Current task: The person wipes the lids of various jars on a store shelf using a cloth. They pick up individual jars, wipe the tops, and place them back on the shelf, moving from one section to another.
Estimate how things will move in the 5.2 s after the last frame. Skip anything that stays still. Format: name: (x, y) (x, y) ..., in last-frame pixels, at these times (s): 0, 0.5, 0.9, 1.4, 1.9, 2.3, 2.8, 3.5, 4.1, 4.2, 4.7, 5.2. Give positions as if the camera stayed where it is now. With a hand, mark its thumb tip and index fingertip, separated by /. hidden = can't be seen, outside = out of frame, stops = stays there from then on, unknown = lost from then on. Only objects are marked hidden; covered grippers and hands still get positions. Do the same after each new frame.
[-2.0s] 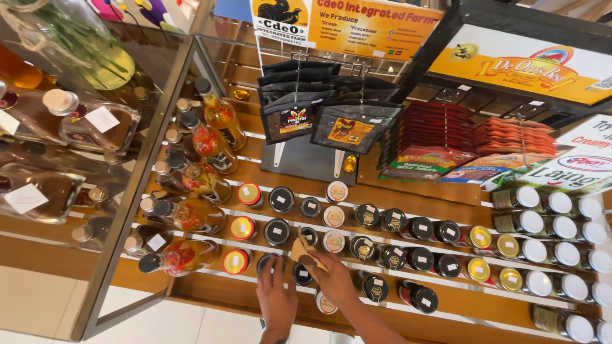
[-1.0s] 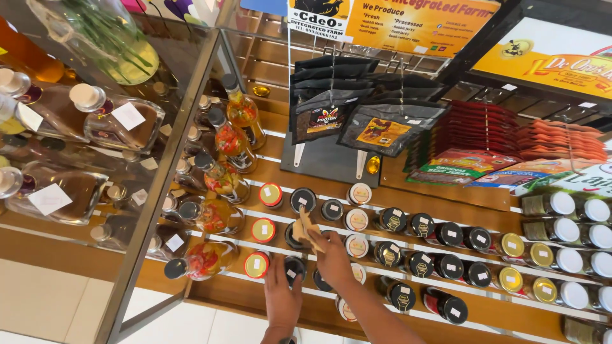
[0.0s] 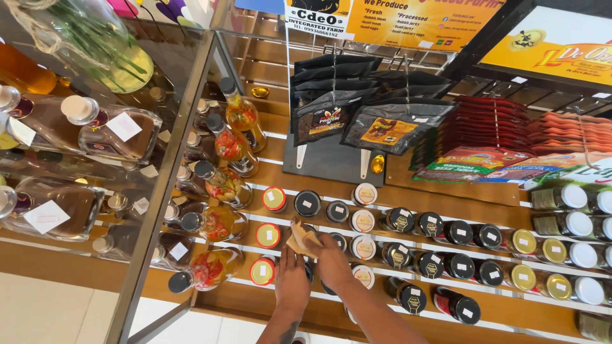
tan cloth with brown spots: (303, 239) (275, 230) (268, 232) (265, 235) (277, 203) (284, 226) (243, 261) (208, 265) (221, 277) (220, 274) (216, 252) (233, 255)
black-capped bottle of chili vinegar: (210, 269) (210, 269) (210, 269) (210, 269) (210, 269) (210, 269) (188, 269) (187, 277) (189, 270) stops
left hand: (304, 271)/(298, 251) (275, 273)/(268, 246) (269, 273)/(264, 251) (274, 276)/(267, 251) (269, 264)/(265, 244) (251, 266)/(246, 250) (199, 280)/(166, 262) (193, 286)/(186, 263) stops
right hand: (320, 261)/(304, 238) (296, 251)/(282, 229) (287, 255)/(269, 233) (285, 260)/(267, 237) (293, 223)/(280, 205) (293, 228)/(290, 219) (251, 266)/(244, 253) (207, 283)/(209, 254) (223, 283)/(221, 267) (219, 289)/(219, 265) (221, 291)/(218, 257) (215, 281)/(223, 249)

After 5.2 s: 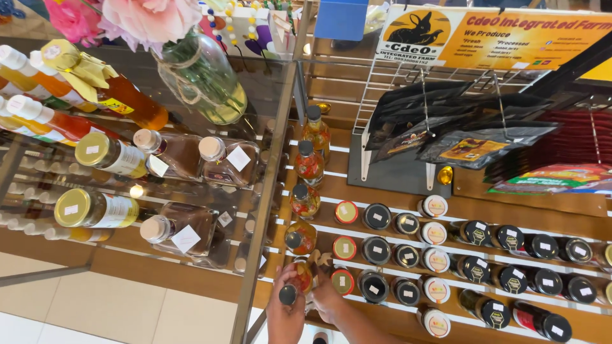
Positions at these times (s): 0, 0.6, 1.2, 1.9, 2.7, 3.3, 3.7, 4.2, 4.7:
tan cloth with brown spots: (320, 268) (314, 265) (310, 266) (328, 300) (322, 280) (345, 286) (325, 284) (308, 221) (319, 217)
left hand: (301, 294)/(295, 274) (303, 295)/(297, 275) (302, 293)/(291, 270) (313, 280)/(304, 280) (316, 283)/(308, 274) (309, 312)/(279, 268) (317, 281)/(304, 252) (309, 257)/(304, 230) (304, 252)/(297, 231)
right hand: (307, 292)/(309, 262) (322, 308)/(313, 269) (321, 305)/(306, 273) (335, 307)/(325, 287) (314, 288)/(311, 268) (360, 291)/(355, 273) (339, 283)/(328, 264) (323, 244)/(319, 221) (330, 242)/(318, 223)

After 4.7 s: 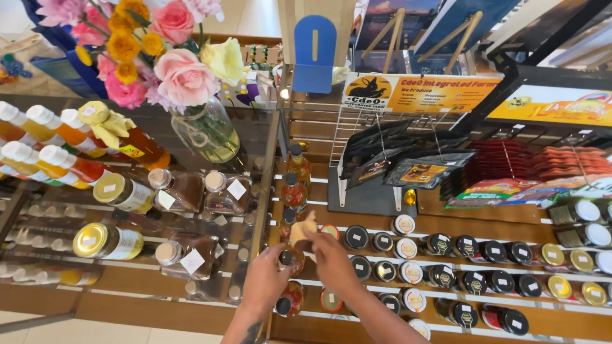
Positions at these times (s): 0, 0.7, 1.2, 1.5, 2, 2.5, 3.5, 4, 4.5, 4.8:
tan cloth with brown spots: (303, 232) (303, 246) (306, 253) (311, 257) (309, 247) (313, 238) (310, 216) (311, 219) (312, 211) (303, 163)
left hand: (292, 263)/(285, 245) (293, 250)/(291, 240) (294, 252)/(290, 241) (295, 254)/(292, 242) (288, 254)/(289, 243) (287, 251)/(287, 239) (300, 215)/(294, 198) (299, 215)/(293, 198) (297, 213)/(290, 194) (297, 176)/(288, 155)
right hand: (314, 253)/(303, 237) (302, 268)/(305, 251) (308, 270)/(305, 251) (311, 257)/(304, 247) (318, 261)/(314, 246) (323, 254)/(321, 229) (318, 233)/(313, 214) (313, 229)/(308, 215) (317, 216)/(310, 206) (319, 190)/(307, 166)

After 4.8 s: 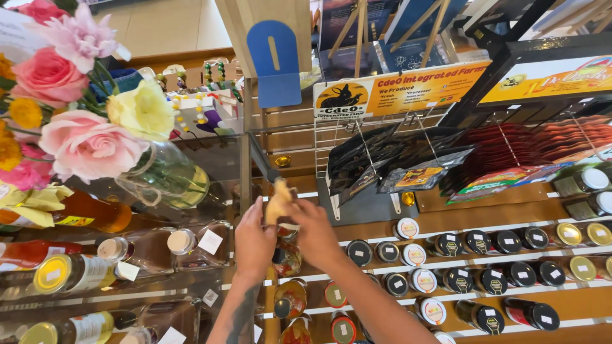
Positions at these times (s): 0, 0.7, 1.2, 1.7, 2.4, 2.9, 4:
tan cloth with brown spots: (279, 203) (300, 224) (301, 225) (273, 166) (293, 181) (300, 213) (302, 249)
left hand: (274, 220)/(261, 198) (277, 212)/(270, 194) (277, 210)/(270, 192) (285, 205)/(269, 177) (286, 196)/(264, 171) (284, 195)/(263, 172) (279, 256)/(266, 233)
right hand: (302, 230)/(284, 206) (305, 236)/(298, 219) (312, 234)/(305, 223) (293, 195)/(275, 165) (300, 193)/(290, 178) (299, 207)/(290, 204) (322, 266)/(308, 249)

